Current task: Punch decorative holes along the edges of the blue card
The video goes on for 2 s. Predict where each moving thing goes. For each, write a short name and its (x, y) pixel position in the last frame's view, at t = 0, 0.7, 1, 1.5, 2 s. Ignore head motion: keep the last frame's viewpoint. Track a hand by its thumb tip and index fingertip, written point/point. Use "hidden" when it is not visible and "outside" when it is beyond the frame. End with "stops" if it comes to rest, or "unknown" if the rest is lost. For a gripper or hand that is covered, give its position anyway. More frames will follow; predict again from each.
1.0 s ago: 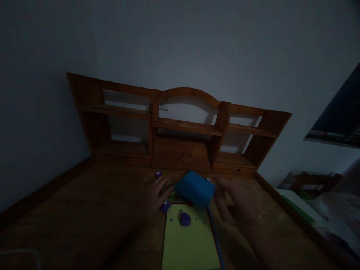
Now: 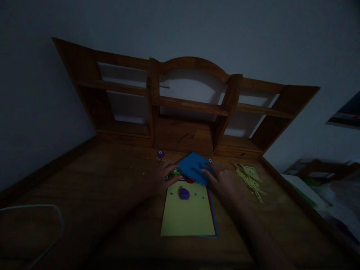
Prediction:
blue card with punched edges: (195, 167) (197, 168) (212, 151) (213, 149) (213, 148)
purple craft punch: (183, 194) (182, 191) (180, 185) (180, 185) hidden
left hand: (179, 179)/(181, 169) (184, 196)/(185, 189) (182, 187)/(186, 184) (183, 190)/(188, 184) (188, 192)/(195, 181)
right hand: (205, 172)/(205, 164) (208, 167)/(207, 161) (223, 161)/(219, 154) stops

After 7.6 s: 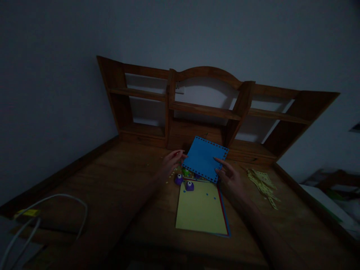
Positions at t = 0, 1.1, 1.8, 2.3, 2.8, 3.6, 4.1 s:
blue card with punched edges: (205, 158) (203, 160) (205, 161) (206, 161) (206, 161) (206, 161) (199, 153)
red craft punch: (182, 156) (180, 158) (183, 165) hidden hidden hidden hidden
left hand: (182, 152)/(184, 152) (181, 152)/(184, 157) (188, 162)/(189, 164) (190, 167)/(192, 169) (189, 168)/(190, 167) (192, 170)/(193, 171) (188, 164)/(187, 163)
right hand: (218, 169)/(216, 159) (216, 170)/(214, 161) (218, 169)/(216, 160) (220, 168)/(217, 160) (220, 168)/(218, 160) (219, 168)/(217, 160) (222, 168)/(225, 153)

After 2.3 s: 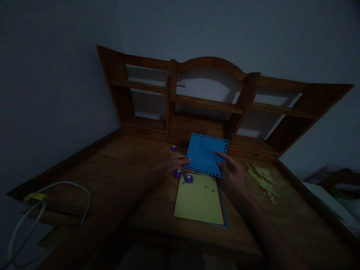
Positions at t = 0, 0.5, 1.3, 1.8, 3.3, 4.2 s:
blue card with punched edges: (206, 154) (206, 154) (206, 155) (199, 146) (210, 155) (210, 154)
right hand: (220, 162)/(217, 154) (219, 161)/(218, 153) (218, 161)/(216, 154) (221, 162)/(225, 147) (215, 164)/(214, 165) (216, 163)/(215, 164)

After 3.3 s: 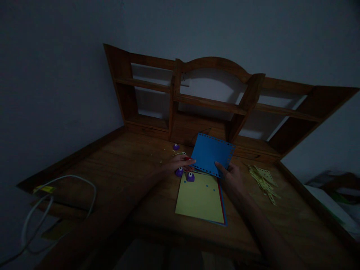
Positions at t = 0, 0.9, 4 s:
red craft punch: (187, 160) (186, 159) (175, 151)
left hand: (195, 162)/(194, 164) (195, 159)/(192, 160) (176, 143)/(178, 155)

